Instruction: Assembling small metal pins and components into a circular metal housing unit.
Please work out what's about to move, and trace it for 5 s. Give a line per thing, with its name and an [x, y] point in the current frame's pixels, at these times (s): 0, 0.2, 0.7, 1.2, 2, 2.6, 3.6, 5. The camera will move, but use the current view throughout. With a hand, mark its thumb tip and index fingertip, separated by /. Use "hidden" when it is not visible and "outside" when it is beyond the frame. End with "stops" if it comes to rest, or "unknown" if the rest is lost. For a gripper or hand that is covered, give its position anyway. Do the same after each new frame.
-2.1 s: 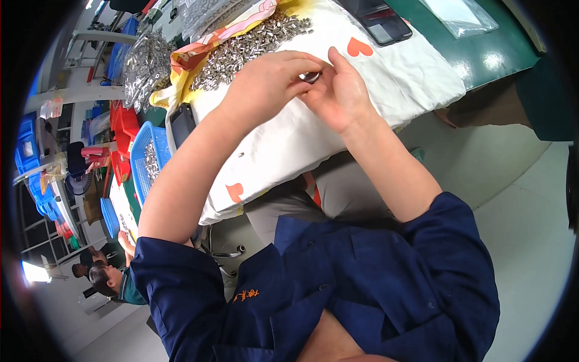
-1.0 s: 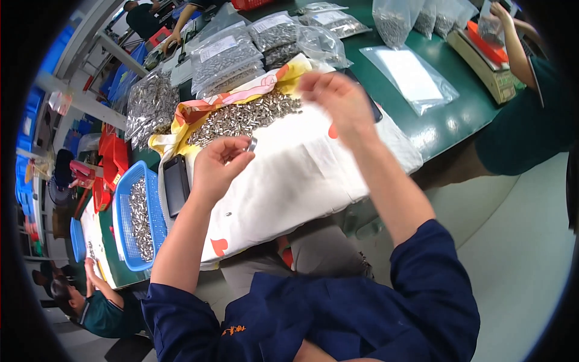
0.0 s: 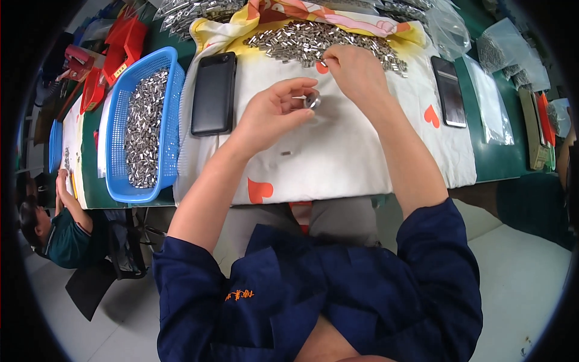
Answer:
round metal ring housing: [313, 101] [308, 95] [296, 80] [301, 88] [303, 91] [301, 88] [300, 90] [307, 99]
small metal pin: hidden hidden hidden hidden hidden [306, 89] [298, 142] [298, 142]
small metal pin: hidden hidden hidden hidden hidden hidden [310, 86] [305, 134]
left hand: [309, 114]/[314, 84] [308, 106]/[313, 81] [294, 86]/[298, 67] [297, 96]/[300, 76] [298, 98]/[305, 79] [298, 95]/[300, 76] [296, 96]/[299, 78] [303, 109]/[308, 89]
right hand: [329, 62]/[331, 63] [329, 66]/[331, 65] [317, 84]/[317, 81] [317, 87]/[314, 82] [349, 74]/[346, 71] [314, 89]/[313, 83] [320, 86]/[314, 83] [331, 69]/[329, 66]

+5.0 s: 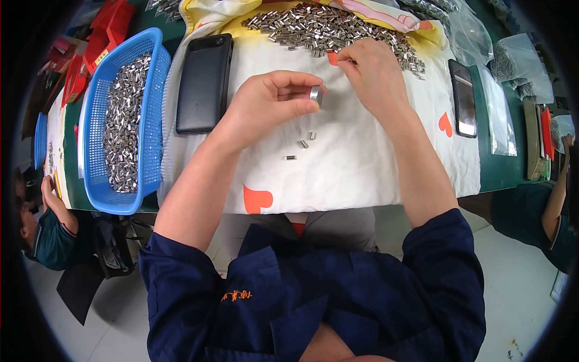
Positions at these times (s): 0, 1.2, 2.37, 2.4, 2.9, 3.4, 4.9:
round metal ring housing: [317, 95] [320, 106] [312, 89] [312, 90] [336, 129] [341, 127] [333, 133]
small metal pin: hidden [350, 62] [319, 88] [318, 89] hidden hidden hidden
left hand: [311, 106]/[317, 84] [318, 118]/[325, 95] [309, 98]/[311, 78] [310, 100]/[310, 80] [331, 141]/[339, 121] [334, 141]/[344, 120] [323, 146]/[335, 126]
right hand: [345, 62]/[343, 58] [359, 61]/[360, 59] [330, 91]/[330, 84] [328, 92]/[328, 85] [260, 28]/[257, 19] [262, 33]/[264, 25] [342, 38]/[342, 33]

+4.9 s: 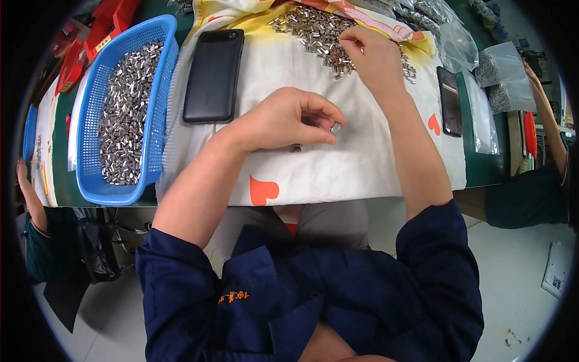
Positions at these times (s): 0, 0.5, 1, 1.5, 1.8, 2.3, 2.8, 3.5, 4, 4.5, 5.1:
round metal ring housing: [336, 129] [320, 81] [318, 82] [324, 97] [317, 83] [317, 83] [326, 97] [320, 84] stops
small metal pin: hidden [329, 79] [324, 81] [294, 129] stops
small metal pin: hidden hidden hidden [333, 77] [327, 79] [322, 82] [303, 132] stops
small metal pin: hidden hidden hidden hidden hidden hidden [335, 68] [327, 84] [325, 88] [305, 126] [305, 126]
small metal pin: hidden hidden hidden hidden hidden hidden hidden hidden hidden [353, 63] [338, 70]
left hand: [326, 140]/[337, 123] [316, 89]/[319, 69] [314, 91]/[316, 75] [320, 109]/[326, 90] [313, 90]/[315, 72] [315, 92]/[317, 73] [323, 109]/[327, 90] [316, 90]/[319, 72] [317, 93]/[319, 75] [319, 98]/[325, 83] [317, 95]/[322, 78]
right hand: [344, 43]/[344, 39] [338, 80]/[333, 77] [334, 85]/[333, 79] [343, 75]/[340, 71] [337, 83]/[332, 78] [332, 88]/[329, 82] [343, 70]/[341, 65] [336, 86]/[332, 81] [333, 89]/[331, 84] [357, 64]/[356, 60] [350, 72]/[350, 71]

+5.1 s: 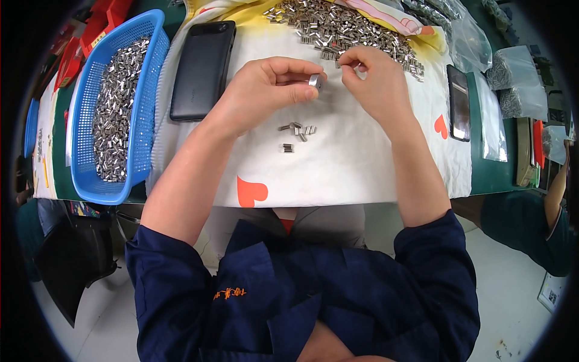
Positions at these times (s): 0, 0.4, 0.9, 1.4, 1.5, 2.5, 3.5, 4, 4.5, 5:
round metal ring housing: [315, 83] [316, 82] [320, 94] [314, 79] [313, 77] [323, 106] [312, 80] [316, 89] [311, 76] [312, 83]
small metal pin: [338, 64] [321, 84] [314, 100] [308, 116] [308, 116] hidden hidden hidden hidden hidden
small metal pin: hidden hidden hidden hidden hidden [324, 56] [320, 84] hidden hidden hidden
left hand: [312, 91]/[319, 72] [312, 89]/[317, 71] [313, 105]/[321, 86] [309, 85]/[314, 65] [309, 83]/[314, 64] [317, 118]/[327, 98] [308, 86]/[312, 69] [316, 99]/[319, 84] [308, 82]/[312, 65] [311, 90]/[313, 74]
right hand: [351, 67]/[351, 65] [327, 89]/[324, 83] [343, 71]/[346, 64] [342, 70]/[340, 67] [338, 76]/[334, 71] [330, 61]/[326, 52] [329, 86]/[329, 80] [333, 62]/[334, 61] [328, 81]/[325, 74] [329, 85]/[326, 80]

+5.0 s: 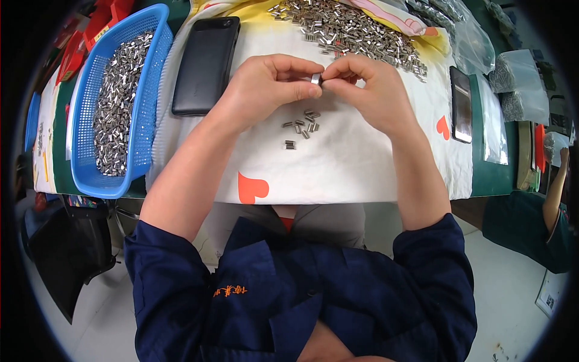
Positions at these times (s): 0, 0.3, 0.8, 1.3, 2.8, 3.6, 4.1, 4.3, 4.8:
round metal ring housing: [317, 81] [321, 90] [314, 71] [311, 71] [313, 71] [317, 81] [315, 73] [313, 73] [325, 103]
small metal pin: hidden [328, 52] [327, 70] [316, 74] hidden hidden hidden hidden hidden
small metal pin: hidden hidden hidden hidden hidden [343, 65] [319, 76] [317, 75] hidden
left hand: [315, 87]/[317, 72] [320, 100]/[324, 84] [312, 77]/[314, 61] [309, 77]/[311, 61] [311, 78]/[313, 64] [315, 87]/[321, 72] [311, 80]/[315, 64] [311, 78]/[314, 63] [319, 113]/[327, 96]
right hand: [333, 83]/[330, 78] [337, 57]/[337, 50] [336, 73]/[332, 69] [328, 77]/[326, 70] [326, 78]/[326, 69] [353, 67]/[350, 62] [329, 79]/[326, 73] [329, 79]/[327, 72] [348, 55]/[348, 50]

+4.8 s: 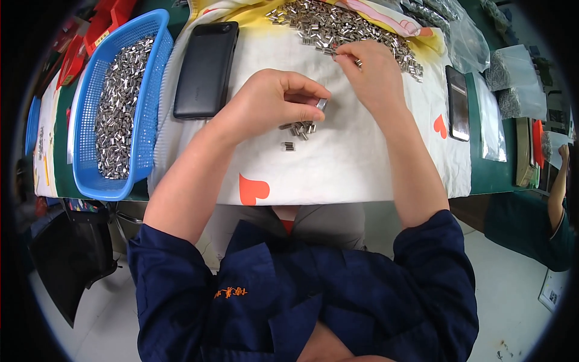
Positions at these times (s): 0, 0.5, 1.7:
round metal ring housing: [321, 105] [312, 82] [317, 82]
left hand: [316, 115]/[324, 99] [310, 88]/[314, 73] [316, 89]/[319, 75]
right hand: [343, 57]/[343, 52] [338, 66]/[340, 66] [344, 51]/[344, 46]

